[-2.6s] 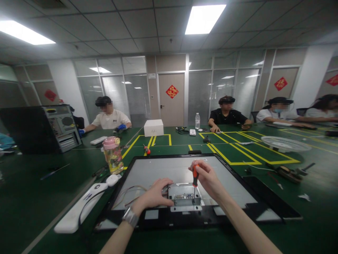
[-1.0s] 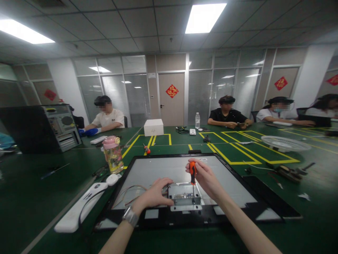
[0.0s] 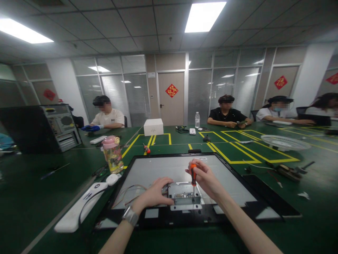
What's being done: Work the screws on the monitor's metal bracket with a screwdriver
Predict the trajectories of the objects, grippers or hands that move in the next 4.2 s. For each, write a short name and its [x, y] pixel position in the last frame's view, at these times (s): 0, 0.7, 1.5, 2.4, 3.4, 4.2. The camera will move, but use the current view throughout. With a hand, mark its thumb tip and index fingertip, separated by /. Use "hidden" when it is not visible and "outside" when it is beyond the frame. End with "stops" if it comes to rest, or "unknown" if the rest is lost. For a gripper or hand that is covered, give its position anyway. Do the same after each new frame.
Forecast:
right hand: [194, 167]/[192, 164] [198, 162]/[194, 161] [195, 163]/[190, 161] [194, 167]/[190, 168] [197, 162]/[191, 158] [192, 164]/[194, 155]

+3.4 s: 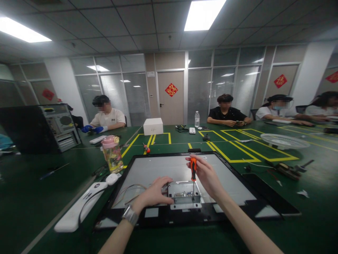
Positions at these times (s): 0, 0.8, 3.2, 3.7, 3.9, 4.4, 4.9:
orange and black screwdriver: [194, 175] [189, 174] [176, 181] [177, 181] [176, 180] [179, 180] [181, 180]
right hand: [196, 161]/[191, 157] [192, 163]/[193, 154] [176, 167]/[171, 168] [176, 167]/[173, 167] [177, 165]/[171, 163] [182, 165]/[178, 164] [185, 167]/[180, 164]

